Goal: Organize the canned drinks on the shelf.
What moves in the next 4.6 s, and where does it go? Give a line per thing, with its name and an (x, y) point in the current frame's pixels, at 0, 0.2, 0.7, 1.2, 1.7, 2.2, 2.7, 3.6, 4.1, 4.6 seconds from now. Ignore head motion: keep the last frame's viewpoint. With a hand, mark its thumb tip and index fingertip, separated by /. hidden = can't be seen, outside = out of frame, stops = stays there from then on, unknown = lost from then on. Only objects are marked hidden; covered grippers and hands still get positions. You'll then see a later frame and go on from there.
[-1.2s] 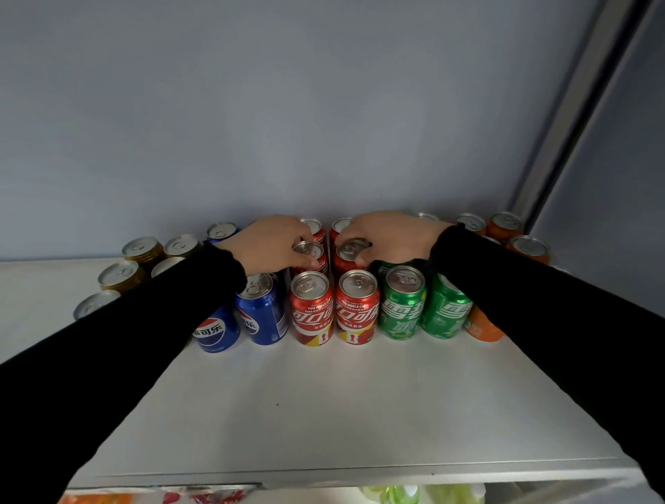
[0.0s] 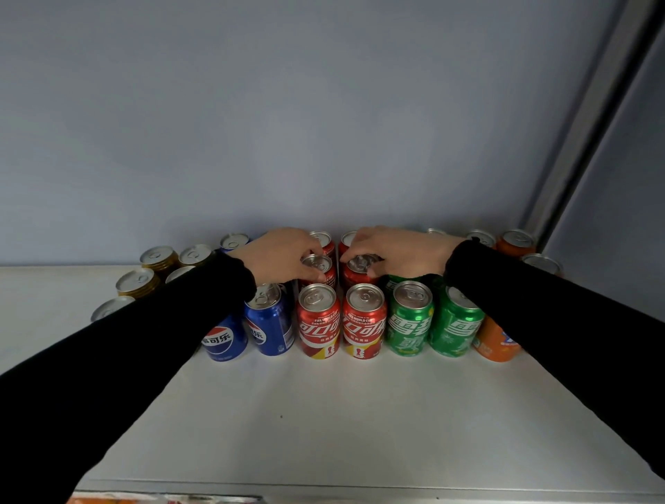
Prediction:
blue Pepsi can: hidden (234, 276) (234, 276) (234, 276) (234, 276) (234, 276) (234, 276) (230, 270) (204, 275) (204, 275)
blue Pepsi can: (223, 339) (223, 339) (223, 339) (223, 339) (223, 339) (223, 339) (223, 339) (223, 339) (233, 327) (241, 325)
blue Pepsi can: (269, 321) (269, 321) (269, 321) (269, 321) (269, 321) (269, 321) (269, 321) (269, 321) (254, 326) (232, 332)
left hand: (327, 275)/(321, 257) (319, 230)/(308, 222) (320, 247)/(320, 235) (324, 247)/(321, 236) (296, 229)/(298, 214) (237, 245)/(233, 240) (240, 245)/(237, 238) (230, 273)/(234, 256) (216, 311)/(227, 282) (215, 310)/(215, 280)
right hand: (367, 272)/(341, 258) (366, 228)/(353, 218) (352, 245)/(351, 238) (349, 239)/(346, 230) (342, 235)/(338, 220) (266, 235)/(276, 224) (264, 244)/(279, 239) (254, 271)/(257, 252) (241, 305)/(256, 290) (258, 311)/(240, 288)

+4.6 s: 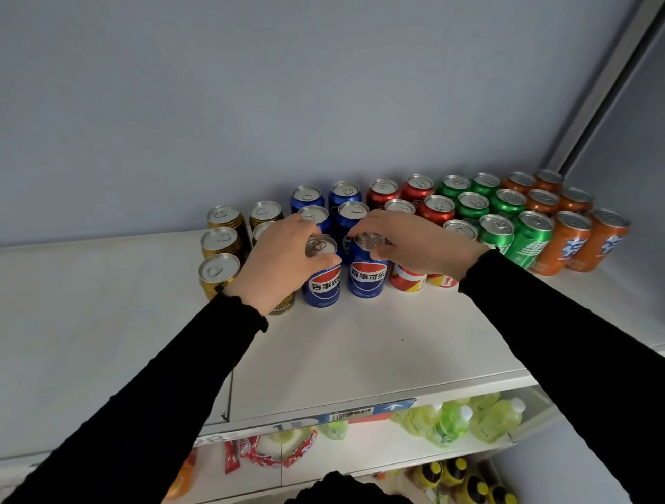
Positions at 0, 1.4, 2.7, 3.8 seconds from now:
blue Pepsi can: (322, 275) (340, 289) stops
blue Pepsi can: (368, 268) (263, 240) stops
gold Red Bull can: (219, 276) (217, 291) (226, 298) (226, 298)
gold Red Bull can: (283, 302) (273, 289) stops
gold Red Bull can: (264, 231) (264, 231) (271, 244) (275, 248)
left hand: (339, 252)/(320, 228) (231, 276)/(214, 260) (228, 242)/(222, 223) (236, 210)/(217, 220)
right hand: (373, 251)/(348, 233) (254, 276)/(260, 254) (261, 239)/(266, 225) (255, 214)/(274, 209)

